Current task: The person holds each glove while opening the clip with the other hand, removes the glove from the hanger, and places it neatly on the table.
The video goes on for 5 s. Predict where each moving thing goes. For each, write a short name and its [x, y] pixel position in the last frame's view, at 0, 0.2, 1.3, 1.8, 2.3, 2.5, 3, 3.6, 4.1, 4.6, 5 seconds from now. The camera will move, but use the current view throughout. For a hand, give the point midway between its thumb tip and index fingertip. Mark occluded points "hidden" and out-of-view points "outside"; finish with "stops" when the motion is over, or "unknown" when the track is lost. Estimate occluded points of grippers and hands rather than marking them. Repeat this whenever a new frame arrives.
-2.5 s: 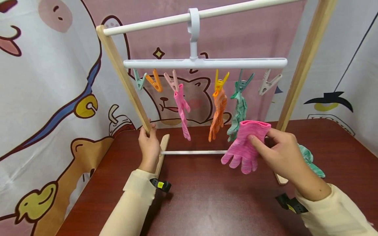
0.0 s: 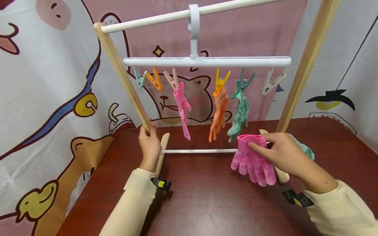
pink knit glove: [253, 159] [251, 162] [248, 174] [249, 173] [249, 171] [249, 171] [247, 171] [247, 172] [250, 177] [252, 180] [254, 179]
right hand: [259, 151] [254, 151] [251, 159] [251, 156] [254, 154] [255, 154] [254, 154] [254, 151] [255, 157] [256, 159] [259, 160]

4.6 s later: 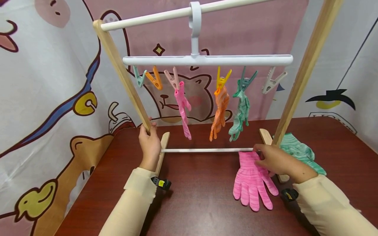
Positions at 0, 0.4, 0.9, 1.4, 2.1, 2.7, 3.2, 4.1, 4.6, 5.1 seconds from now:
right hand: [257, 159] [259, 159] [261, 162] [262, 163] [262, 159] [256, 145] [257, 133] [251, 128] [246, 120] [244, 115]

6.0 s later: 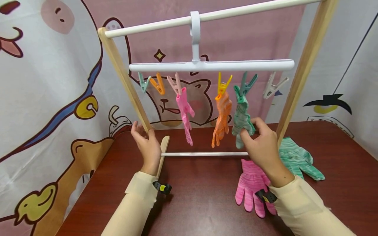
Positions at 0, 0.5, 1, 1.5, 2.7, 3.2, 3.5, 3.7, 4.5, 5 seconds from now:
green knit glove: [242, 121] [241, 123] [239, 127] [243, 129] [243, 135] [242, 136] [242, 136] [242, 137] [238, 144] [235, 140]
teal clothes clip: [245, 87] [245, 87] [245, 87] [245, 87] [244, 99] [243, 99] [243, 99] [242, 97] [246, 96] [242, 99]
left hand: [147, 125] [163, 126] [225, 115] [235, 104] [255, 90] [254, 93] [254, 93] [254, 92] [256, 92] [245, 93]
right hand: [250, 128] [249, 124] [247, 125] [251, 125] [249, 128] [247, 129] [247, 129] [247, 129] [244, 133] [240, 134]

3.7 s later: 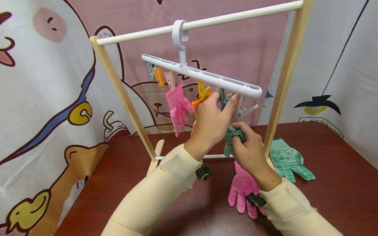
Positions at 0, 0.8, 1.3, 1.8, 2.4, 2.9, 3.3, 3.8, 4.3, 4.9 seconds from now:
green knit glove: [232, 138] [228, 145] [226, 142] [223, 140] [222, 139] [222, 140] [224, 144] [226, 147] [219, 151] [217, 160]
teal clothes clip: [224, 100] [226, 99] [223, 102] [233, 86] stops
left hand: [241, 95] [242, 95] [231, 96] [189, 114] [146, 124] [141, 126] [147, 129] stops
right hand: [236, 131] [233, 135] [230, 136] [232, 138] [232, 138] [233, 139] [232, 140] [228, 139] [222, 142] [223, 147]

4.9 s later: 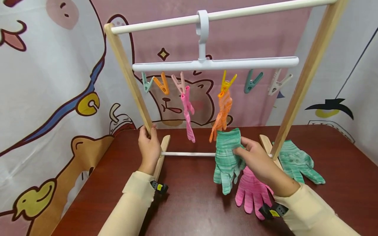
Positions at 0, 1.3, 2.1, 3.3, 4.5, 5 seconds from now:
green knit glove: [228, 159] [222, 168] [222, 179] [222, 188] stops
right hand: [235, 146] [229, 153] [224, 160] [231, 170] stops

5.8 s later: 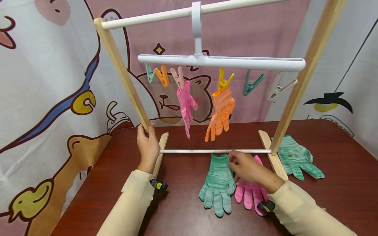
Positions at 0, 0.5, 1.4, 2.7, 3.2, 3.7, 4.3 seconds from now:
orange knit glove: [221, 113] [221, 113] [221, 113] [221, 113] [221, 114] [219, 117] [220, 124]
right hand: [231, 165] [228, 164] [227, 175] [238, 124] [235, 98] [230, 98] [224, 108]

